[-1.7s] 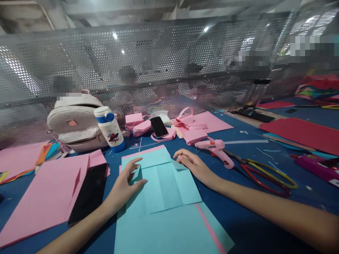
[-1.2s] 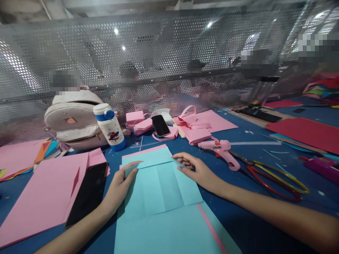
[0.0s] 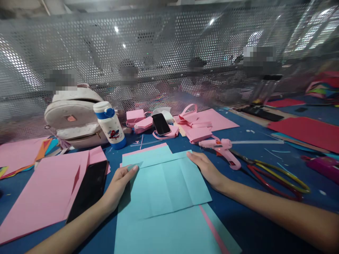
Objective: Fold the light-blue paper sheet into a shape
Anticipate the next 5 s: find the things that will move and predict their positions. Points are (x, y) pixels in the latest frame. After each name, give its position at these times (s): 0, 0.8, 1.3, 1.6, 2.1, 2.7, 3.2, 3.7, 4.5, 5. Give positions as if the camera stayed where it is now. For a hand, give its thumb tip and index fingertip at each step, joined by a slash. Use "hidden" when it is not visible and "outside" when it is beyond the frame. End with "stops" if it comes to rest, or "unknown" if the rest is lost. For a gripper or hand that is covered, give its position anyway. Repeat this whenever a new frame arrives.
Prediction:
creased light-blue paper sheet: (167, 183) (166, 182) (164, 178) (165, 181) (165, 181) (163, 187) (162, 193) (162, 198) (161, 204) (161, 205)
left hand: (139, 166)/(126, 180) (135, 164)/(134, 176) (142, 167)/(139, 155) (140, 165)/(141, 159) (138, 166)/(140, 158) (137, 168)/(139, 164) (135, 172)/(139, 168) (141, 167)/(141, 171) (143, 169)/(142, 168) (143, 169)/(144, 163)
right hand: (185, 152)/(190, 164) (185, 152)/(189, 163) (181, 157)/(179, 147) (183, 157)/(178, 152) (183, 156)/(178, 153) (181, 159)/(176, 156) (176, 170)/(172, 165) (178, 165)/(174, 163) (175, 172)/(171, 171) (176, 172)/(169, 171)

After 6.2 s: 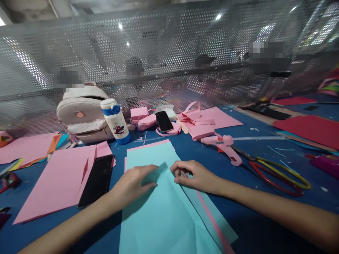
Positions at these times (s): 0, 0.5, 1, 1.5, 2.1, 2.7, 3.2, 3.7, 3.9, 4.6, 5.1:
creased light-blue paper sheet: (160, 203) (160, 201) (164, 198) (164, 200) (163, 206) (164, 206) (155, 188) (153, 180) (152, 175) (152, 171) (153, 168)
left hand: (154, 183)/(159, 169) (152, 178)/(153, 156) (150, 179)/(154, 160) (149, 178)/(159, 177) (148, 188)/(160, 187) (143, 186)/(161, 166) (144, 171)/(157, 163) (167, 226)/(170, 189) (152, 196)/(166, 187) (157, 195)/(174, 187) (154, 197)/(165, 187)
right hand: (173, 180)/(173, 176) (177, 170)/(179, 170) (178, 171)/(180, 173) (181, 172)/(174, 174) (197, 178)/(183, 177) (183, 169)/(178, 167) (181, 183)/(172, 187) (179, 185)/(178, 185) (178, 182)/(180, 185) (178, 178)/(180, 179) (178, 190)/(174, 184)

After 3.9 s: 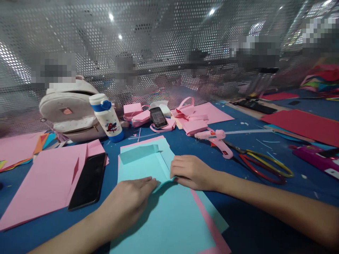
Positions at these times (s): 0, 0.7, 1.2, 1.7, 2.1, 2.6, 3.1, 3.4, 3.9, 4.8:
creased light-blue paper sheet: (146, 171) (146, 167) (147, 164) (147, 165) (148, 165) (148, 164) (149, 165) (153, 165) (155, 164) (158, 169)
left hand: (146, 192)/(160, 182) (151, 191)/(168, 181) (148, 193)/(159, 182) (135, 201)/(140, 191) (127, 202)/(131, 195) (123, 201)/(127, 200) (143, 182)/(152, 162) (144, 179)/(157, 164) (145, 177)/(158, 168) (147, 185)/(150, 188)
right hand: (172, 177)/(174, 179) (172, 173)/(174, 174) (172, 185)/(168, 179) (175, 180)/(176, 182) (176, 178)/(180, 182) (175, 175)/(186, 182) (178, 156)/(173, 166) (179, 151)/(171, 150) (177, 154)/(168, 145) (183, 155)/(173, 149)

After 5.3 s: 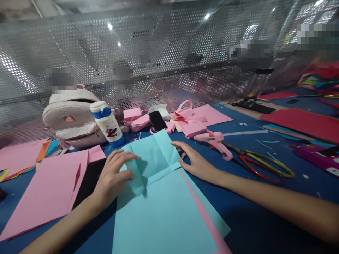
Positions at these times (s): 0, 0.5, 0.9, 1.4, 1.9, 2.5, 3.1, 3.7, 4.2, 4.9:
creased light-blue paper sheet: (151, 161) (158, 160) (157, 158) (156, 161) (155, 163) (155, 167) (156, 168) (157, 176) (156, 181) (159, 185)
left hand: (128, 166)/(133, 178) (118, 168)/(134, 177) (132, 172)/(145, 163) (134, 167)/(138, 152) (133, 167)/(133, 146) (133, 172)/(136, 155) (136, 174)/(139, 156) (136, 168)/(138, 154) (139, 167)/(140, 154) (138, 170)/(136, 152)
right hand: (180, 159)/(170, 145) (178, 157)/(170, 147) (178, 157)/(170, 148) (178, 158)/(169, 149) (178, 159)/(169, 151) (178, 159)/(169, 152) (178, 159)/(169, 152) (178, 160)/(169, 150) (178, 159)/(169, 150) (179, 156)/(172, 144)

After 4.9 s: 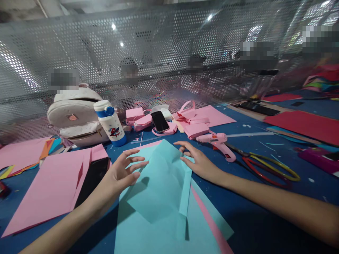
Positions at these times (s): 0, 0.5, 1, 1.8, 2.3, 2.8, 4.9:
creased light-blue paper sheet: (162, 185) (159, 177) (166, 180) (166, 191) (166, 192) (166, 197) (165, 198)
left hand: (142, 170)/(139, 151) (156, 207)/(161, 183) (144, 196)/(167, 178) (128, 215)/(171, 197) (141, 227)/(171, 191) (140, 253)/(153, 200) (118, 210)/(120, 213)
right hand: (182, 157)/(175, 145) (181, 155)/(176, 144) (180, 152)/(173, 142) (184, 158)/(178, 166) (175, 205)/(155, 184) (191, 205)/(174, 181) (197, 177)/(185, 165)

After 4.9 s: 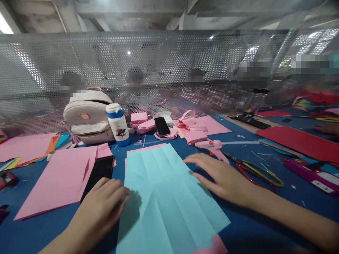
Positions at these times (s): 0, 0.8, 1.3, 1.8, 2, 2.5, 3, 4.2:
creased light-blue paper sheet: (167, 192) (165, 178) (161, 178) (161, 177) (161, 179) (161, 179) (164, 182) (163, 194)
left hand: (125, 199)/(125, 204) (141, 170)/(139, 163) (147, 167)/(145, 163) (144, 165)/(143, 162) (144, 166)/(144, 164) (145, 166)/(143, 163) (146, 169)/(143, 171) (131, 179)/(140, 179)
right hand: (195, 175)/(185, 164) (182, 152)/(180, 145) (175, 157)/(175, 155) (175, 156)/(173, 154) (175, 157)/(172, 154) (175, 158)/(173, 155) (174, 163)/(174, 159) (182, 166)/(179, 168)

